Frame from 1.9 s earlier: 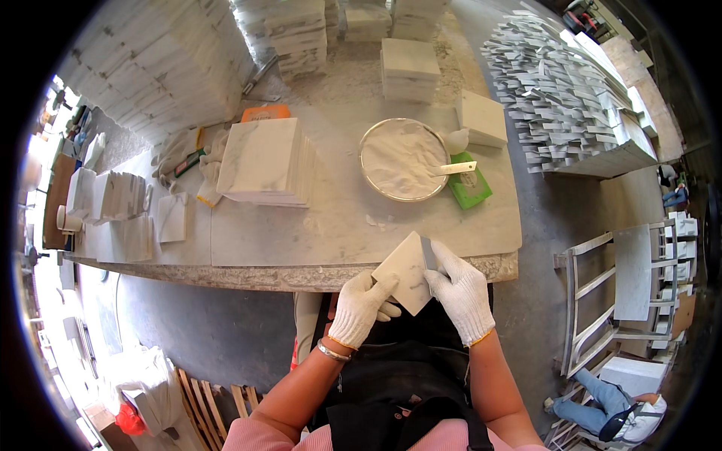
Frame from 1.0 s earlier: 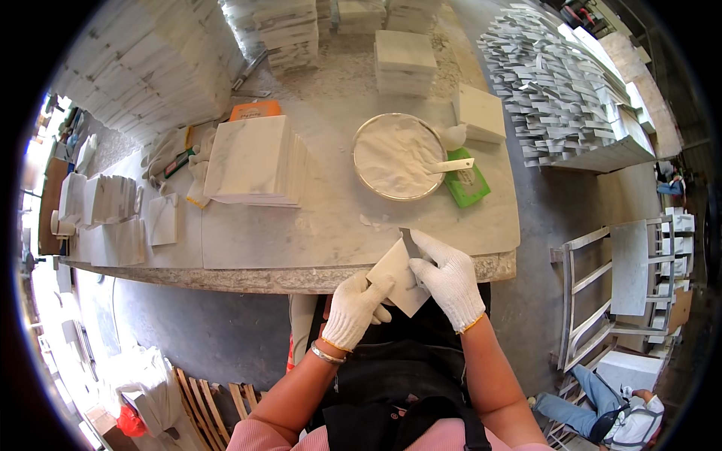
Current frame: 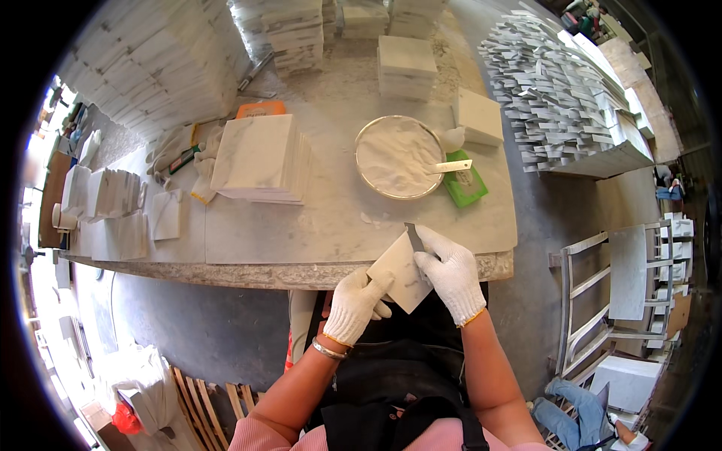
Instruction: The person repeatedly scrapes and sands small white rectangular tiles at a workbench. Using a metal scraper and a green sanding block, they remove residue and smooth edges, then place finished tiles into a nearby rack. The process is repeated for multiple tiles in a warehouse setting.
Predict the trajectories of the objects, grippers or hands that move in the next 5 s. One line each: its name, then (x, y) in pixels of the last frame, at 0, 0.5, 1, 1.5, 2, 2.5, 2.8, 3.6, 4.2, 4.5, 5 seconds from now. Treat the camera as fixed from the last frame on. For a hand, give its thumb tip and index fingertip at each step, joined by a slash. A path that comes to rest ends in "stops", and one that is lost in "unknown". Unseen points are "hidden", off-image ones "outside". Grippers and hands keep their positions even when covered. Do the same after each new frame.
white square marble tile: (402, 272) (402, 271) (411, 287) (442, 320) (428, 308) (438, 286) (460, 280) (493, 241) stops
small metal scraper blade: (415, 240) (417, 242) (474, 256) (488, 294) (494, 277) (448, 317) (463, 311) (488, 252) (495, 275) (498, 254) hidden
left hand: (391, 273)/(387, 284) (391, 272)/(387, 283) (388, 286)/(393, 285) (411, 316)/(417, 301) (399, 309)/(405, 293) (411, 300)/(414, 276) (435, 286)/(441, 265) (496, 230)/(492, 204) (489, 269)/(496, 231) (493, 262)/(498, 229) (491, 259)/(499, 219)
right hand: (420, 256)/(421, 229) (420, 257)/(420, 231) (471, 277)/(475, 249) (489, 305)/(498, 298) (492, 294)/(498, 282) (460, 324)/(468, 316) (472, 318)/(481, 312) (491, 268)/(484, 260) (503, 285)/(499, 284) (511, 266)/(509, 258) (405, 193)/(411, 184)

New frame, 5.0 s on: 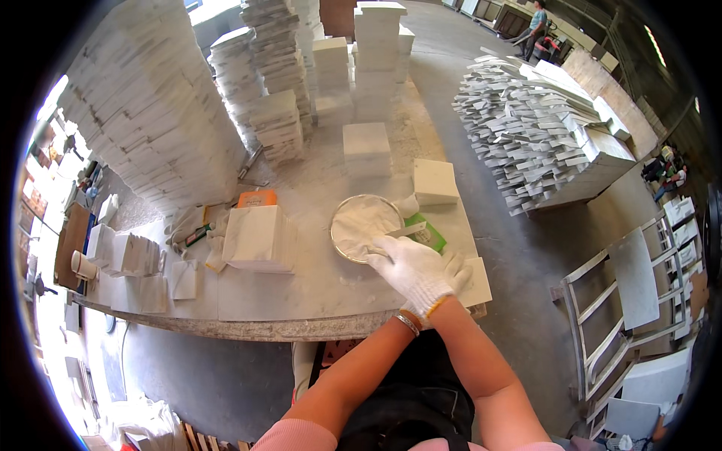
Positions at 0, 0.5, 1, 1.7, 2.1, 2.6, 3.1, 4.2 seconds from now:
green sanding block: (425, 235) (413, 234) (512, 272) (496, 274) (491, 272) (485, 287) (489, 280) (491, 283)
right hand: (373, 257)/(380, 249) (414, 258)/(425, 231) (514, 280)/(516, 260) (499, 286)/(493, 266) (492, 289)/(493, 267) (480, 298)/(485, 272) stops

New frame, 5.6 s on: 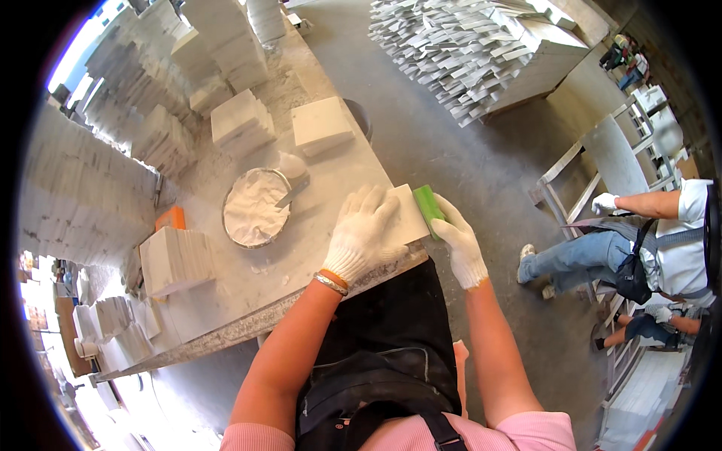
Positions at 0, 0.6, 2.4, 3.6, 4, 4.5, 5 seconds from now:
white square marble tile: (399, 218) (398, 217) (394, 224) (399, 224) (397, 225) (384, 228) (392, 222)
green sanding block: (430, 211) (431, 217) (439, 212) (436, 195) (419, 198) (405, 205) (415, 193)
right hand: (436, 222)/(434, 198) (435, 230)/(436, 203) (444, 221)/(442, 198) (438, 200)/(436, 183) (417, 210)/(426, 184) (402, 221)/(417, 190) (413, 211)/(422, 185)

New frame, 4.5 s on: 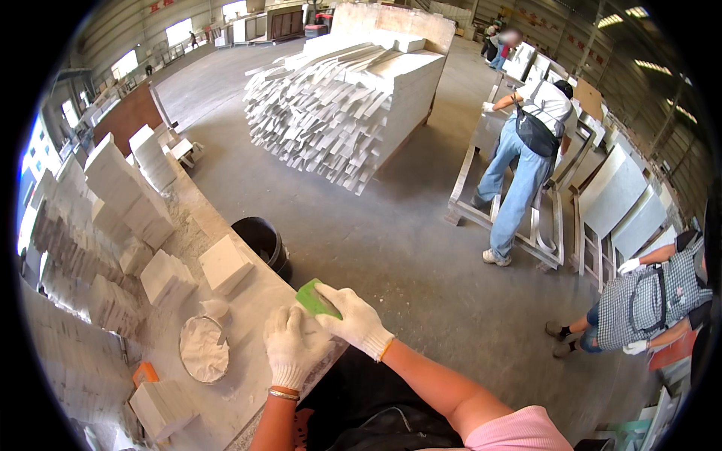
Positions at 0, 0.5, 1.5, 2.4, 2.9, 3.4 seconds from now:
white square marble tile: (311, 327) (315, 319) (318, 319) (293, 319) stops
green sanding block: (318, 301) (324, 287) (326, 287) (313, 291) (307, 293) (411, 317)
left hand: (330, 342)/(300, 311) (327, 343)/(300, 311) (329, 341)/(300, 313) (296, 343)/(273, 304) (295, 347)/(271, 307) (300, 347)/(275, 307)
right hand: (321, 316)/(324, 283) (327, 303)/(328, 277) (331, 295)/(327, 273) (320, 306)/(319, 279) (313, 306)/(312, 281) (412, 326)/(418, 312)

